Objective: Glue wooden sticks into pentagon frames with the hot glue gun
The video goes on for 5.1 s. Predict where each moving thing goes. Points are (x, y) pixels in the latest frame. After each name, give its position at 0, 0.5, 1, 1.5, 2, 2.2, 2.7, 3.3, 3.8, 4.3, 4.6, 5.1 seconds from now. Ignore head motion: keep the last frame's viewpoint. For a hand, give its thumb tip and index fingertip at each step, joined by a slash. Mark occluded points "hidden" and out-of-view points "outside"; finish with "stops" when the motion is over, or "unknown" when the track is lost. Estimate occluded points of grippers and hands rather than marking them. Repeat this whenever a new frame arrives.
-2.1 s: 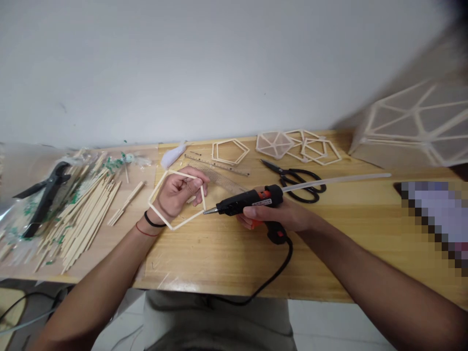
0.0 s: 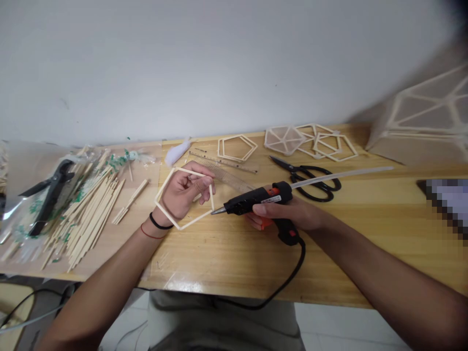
black hot glue gun: (263, 199) (264, 197) (263, 198) (262, 199) (261, 198) (262, 197) (261, 197) (261, 197) (263, 197) (275, 178) (278, 171) (274, 172)
wooden stick pentagon frame: (186, 197) (188, 198) (186, 197) (186, 197) (189, 199) (189, 198) (186, 196) (185, 195) (186, 194) (195, 160) (205, 147) (206, 146)
left hand: (214, 178)/(212, 179) (217, 181)/(214, 181) (215, 178)/(212, 178) (216, 180)/(214, 180) (221, 183)/(218, 185) (219, 182)/(215, 183) (216, 177)/(213, 179) (217, 177)/(212, 179) (216, 175)/(209, 179) (210, 167)/(200, 180) stops
right hand: (252, 210)/(260, 225) (252, 208)/(260, 224) (253, 208)/(261, 225) (251, 209)/(259, 225) (250, 208)/(258, 224) (251, 207)/(259, 223) (249, 208)/(259, 224) (248, 207)/(259, 223) (251, 206)/(260, 223) (266, 181)/(267, 205) (267, 167)/(265, 193) (261, 170)/(258, 195)

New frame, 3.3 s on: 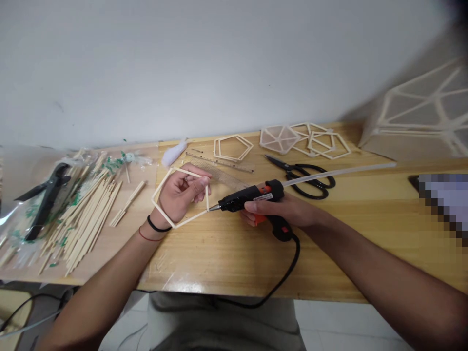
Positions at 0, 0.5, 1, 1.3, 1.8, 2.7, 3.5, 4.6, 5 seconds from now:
black hot glue gun: (256, 196) (258, 196) (269, 177) (272, 170) (268, 171) (269, 171) (264, 172) stops
wooden stick pentagon frame: (181, 196) (182, 195) (191, 161) (200, 148) (201, 147) (198, 146) (199, 148) stops
left hand: (212, 178)/(208, 179) (211, 175)/(205, 179) (205, 167)/(196, 180) (205, 166)/(195, 181) (205, 167)/(194, 182) (197, 164)/(192, 179) (204, 168)/(191, 184) stops
right hand: (243, 206)/(254, 222) (246, 205)/(256, 221) (260, 180)/(262, 203) (261, 166)/(260, 192) (255, 169)/(253, 194) (255, 168)/(256, 194) (248, 171)/(250, 194) (248, 174)/(251, 197) (249, 175)/(252, 198)

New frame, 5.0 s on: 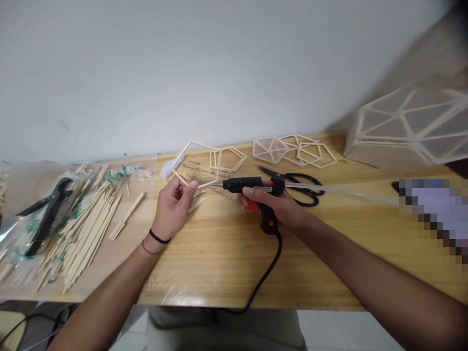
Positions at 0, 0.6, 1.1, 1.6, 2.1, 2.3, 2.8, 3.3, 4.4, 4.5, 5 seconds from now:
black hot glue gun: (257, 185) (258, 182) (259, 183) (252, 196) (252, 197) (251, 198) (250, 200) (250, 201) (247, 202) (245, 201) (263, 176)
wooden stick pentagon frame: (197, 165) (196, 163) (197, 165) (176, 203) (179, 206) (181, 208) (181, 209) (180, 209) (178, 207) (176, 206) (209, 189)
right hand: (242, 187)/(247, 208) (243, 183)/(247, 205) (245, 184)/(248, 207) (238, 202)/(244, 220) (238, 204)/(245, 222) (237, 205)/(245, 222) (237, 207)/(245, 224) (236, 209)/(246, 225) (232, 211)/(245, 226) (231, 208)/(245, 223) (242, 178)/(241, 190)

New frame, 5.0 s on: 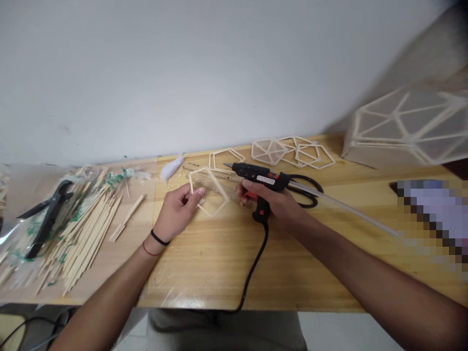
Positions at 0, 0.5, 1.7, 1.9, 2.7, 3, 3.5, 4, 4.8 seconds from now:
black hot glue gun: (262, 177) (258, 178) (258, 179) (259, 179) (257, 182) (257, 183) (256, 187) (255, 185) (260, 179)
wooden stick pentagon frame: (208, 191) (211, 194) (220, 198) stops
left hand: (205, 189)/(190, 206) (208, 186)/(194, 206) (209, 190)/(204, 209) stops
right hand: (240, 180)/(240, 192) (232, 187)/(239, 193) (234, 190)/(238, 194) (236, 186)/(238, 196) (235, 193)/(234, 193) (233, 197)/(234, 197) (231, 201)/(232, 201) (232, 198)/(232, 197) (237, 182)/(244, 198)

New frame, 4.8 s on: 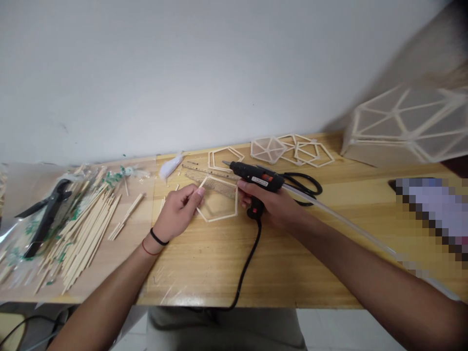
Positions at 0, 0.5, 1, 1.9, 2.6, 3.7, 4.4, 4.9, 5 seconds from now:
right hand: (235, 180)/(242, 196) (235, 189)/(250, 189) (239, 195)/(253, 191) (245, 200)/(252, 191) (245, 201)/(253, 191) (244, 202)/(252, 194) (241, 201)/(250, 196) stops

